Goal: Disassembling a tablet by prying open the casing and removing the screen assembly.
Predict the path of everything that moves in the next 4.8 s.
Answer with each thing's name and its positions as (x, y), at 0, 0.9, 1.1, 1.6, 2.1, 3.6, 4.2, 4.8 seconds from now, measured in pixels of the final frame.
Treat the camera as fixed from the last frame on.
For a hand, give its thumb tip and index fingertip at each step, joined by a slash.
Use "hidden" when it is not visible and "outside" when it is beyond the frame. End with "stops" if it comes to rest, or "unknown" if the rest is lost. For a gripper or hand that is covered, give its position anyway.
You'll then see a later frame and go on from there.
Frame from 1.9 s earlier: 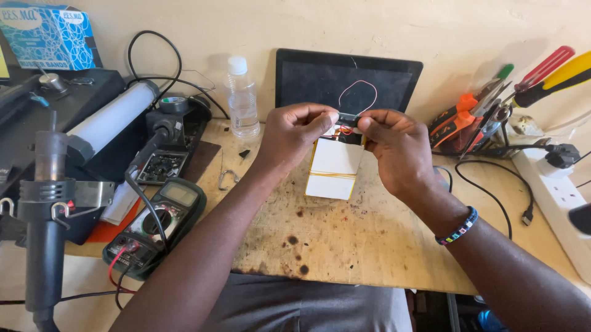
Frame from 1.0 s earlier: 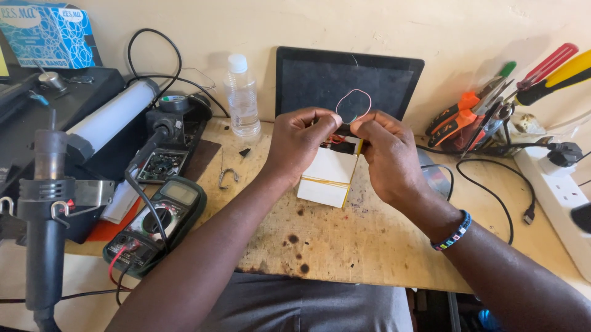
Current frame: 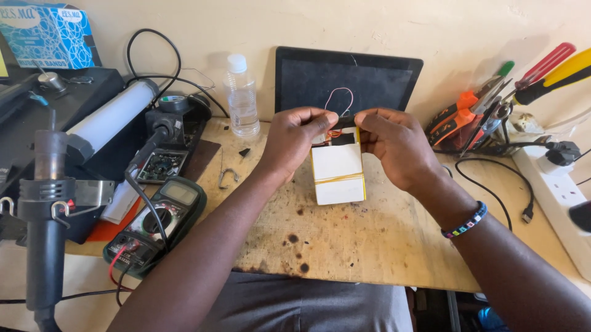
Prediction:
white battery pack with wires and rubber band: (337, 166) (336, 169) (335, 168) (335, 167) (335, 167) (335, 150) stops
left hand: (336, 116)/(338, 113) (333, 112)/(337, 115) (330, 111)/(335, 116) (327, 110)/(330, 111) (322, 105)/(326, 110) (340, 136)/(339, 142) (340, 139)/(343, 146) (340, 142)/(341, 146)
right hand: (358, 119)/(350, 122) (347, 137)/(346, 132) (347, 137)/(345, 131) (348, 137)/(346, 132) (347, 137)/(347, 132) (350, 128)/(353, 124) stops

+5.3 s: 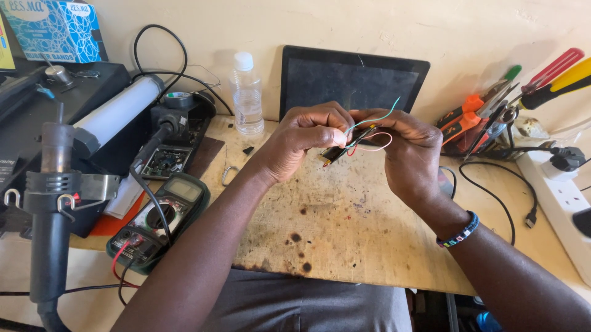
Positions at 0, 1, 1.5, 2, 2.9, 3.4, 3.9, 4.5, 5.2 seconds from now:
white battery pack with wires and rubber band: (344, 150) (352, 140) (353, 136) (345, 138) (342, 146) (343, 156) (342, 185) (351, 192) (362, 189)
left hand: (347, 142)/(348, 145) (338, 132)/(341, 136) (340, 103)/(357, 104) (350, 122)/(349, 109) (348, 115)/(351, 106) (354, 113)/(352, 106) (355, 148)/(353, 146) (353, 157)/(356, 150) (357, 153)/(356, 148)
right hand: (358, 129)/(357, 125) (370, 120)/(371, 112) (366, 121)/(370, 113) (365, 126)/(368, 114) (351, 115)/(354, 116) (353, 120)/(360, 116) (421, 77)/(400, 103) (469, 123)/(464, 130) (456, 171)/(456, 166)

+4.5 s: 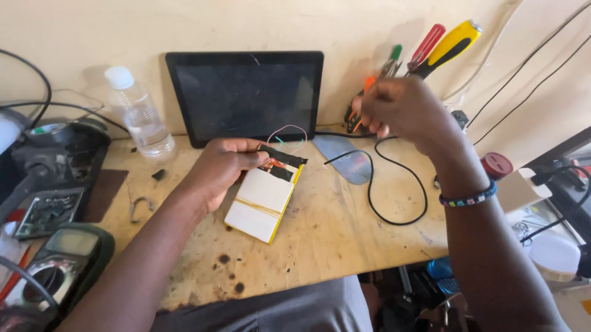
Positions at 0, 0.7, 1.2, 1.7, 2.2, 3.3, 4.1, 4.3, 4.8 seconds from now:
white battery pack with wires and rubber band: (264, 196) (276, 191) (363, 183) (408, 183) stops
black USB cable: (371, 198) (366, 167) (345, 72) (318, 64) (232, 126) (183, 130) (208, 142) (201, 134) (171, 70)
left hand: (268, 157)/(273, 148) (271, 153)/(271, 146) (353, 153)/(348, 145) (381, 171)/(380, 155) (227, 74)/(259, 88) (195, 123)/(243, 71) (222, 97)/(225, 100) (204, 84)/(226, 82) (172, 81)/(222, 83)
right hand: (364, 105)/(363, 111) (366, 151)/(367, 146) (354, 49)/(361, 52) (334, 52)/(321, 26) (262, 57)/(248, 53) (253, 69)/(245, 85) (200, 179)/(214, 94) (213, 160)/(228, 135) (235, 96)/(219, 81)

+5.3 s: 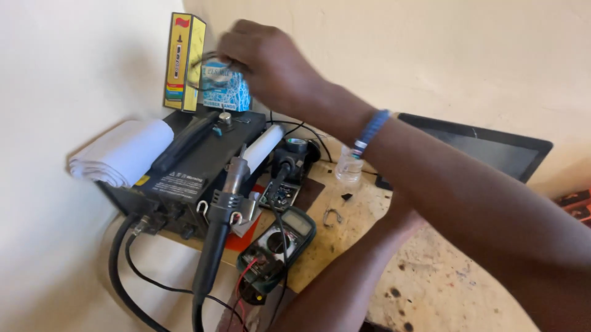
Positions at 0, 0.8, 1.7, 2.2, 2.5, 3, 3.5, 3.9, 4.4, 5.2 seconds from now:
black USB cable: (212, 69) (156, 81) (156, 81) (156, 81) (156, 81) hidden hidden hidden hidden hidden
black tablet: (466, 157) (466, 157) (466, 157) (460, 155) (455, 156) (472, 152) (469, 166) (464, 174) (461, 180) (438, 175)
left hand: (445, 170)/(430, 191) (450, 198)/(440, 201) (431, 147)/(416, 162) (392, 136)/(392, 130) (394, 144)/(383, 137) (400, 137)/(402, 139) (398, 132)/(397, 158) (406, 140)/(399, 147) (410, 135)/(399, 141) (385, 133)/(384, 128)
right hand: (229, 53)/(228, 64) (330, 115)/(317, 129) (477, 132)/(462, 120) (560, 137)/(541, 152) (543, 143)/(529, 160) (573, 148)/(548, 164) (577, 149)/(544, 165) (587, 150)/(556, 160) (566, 145)/(539, 161) outside

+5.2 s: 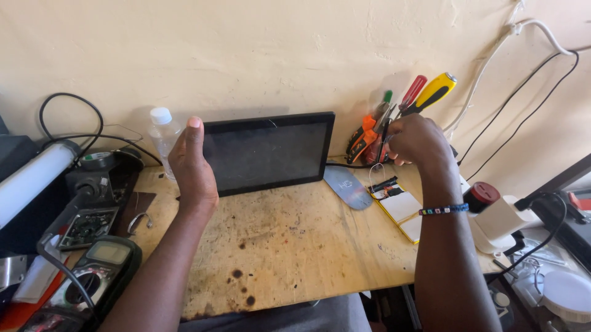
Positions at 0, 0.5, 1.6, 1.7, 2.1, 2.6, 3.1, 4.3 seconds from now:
right hand: (393, 151)/(381, 145) (393, 143)/(384, 142) (393, 138)/(385, 137) (394, 138)/(384, 136) (393, 155)/(385, 146) stops

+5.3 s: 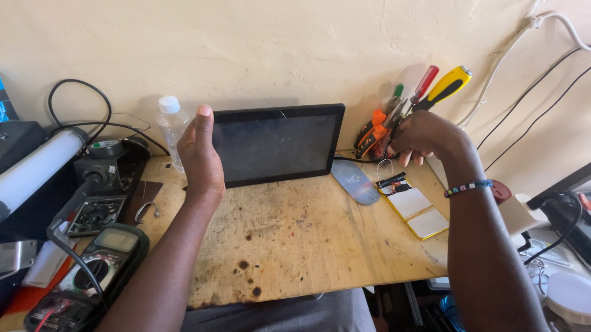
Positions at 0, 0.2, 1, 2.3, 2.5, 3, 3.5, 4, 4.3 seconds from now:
black tablet: (272, 146) (272, 146) (272, 144) (274, 147) (275, 150) (282, 155) stops
orange plastic pry tool: hidden hidden hidden (281, 74) (255, 88) (225, 101) (221, 106) (221, 107) (240, 105)
left hand: (202, 116)/(208, 110) (203, 111)/(208, 104) (202, 114)/(208, 108) (208, 116)/(206, 140) (209, 124)/(222, 123) (194, 133)/(223, 151) (194, 132)/(225, 150) (200, 122)/(227, 152) (197, 119)/(219, 155)
right hand: (395, 151)/(392, 146) (395, 150)/(394, 148) (396, 146)/(395, 139) (270, 89)/(276, 56) (246, 106)/(244, 65) (212, 117)/(218, 91) (206, 122)/(212, 101) (210, 120)/(212, 99) (228, 119)/(228, 98)

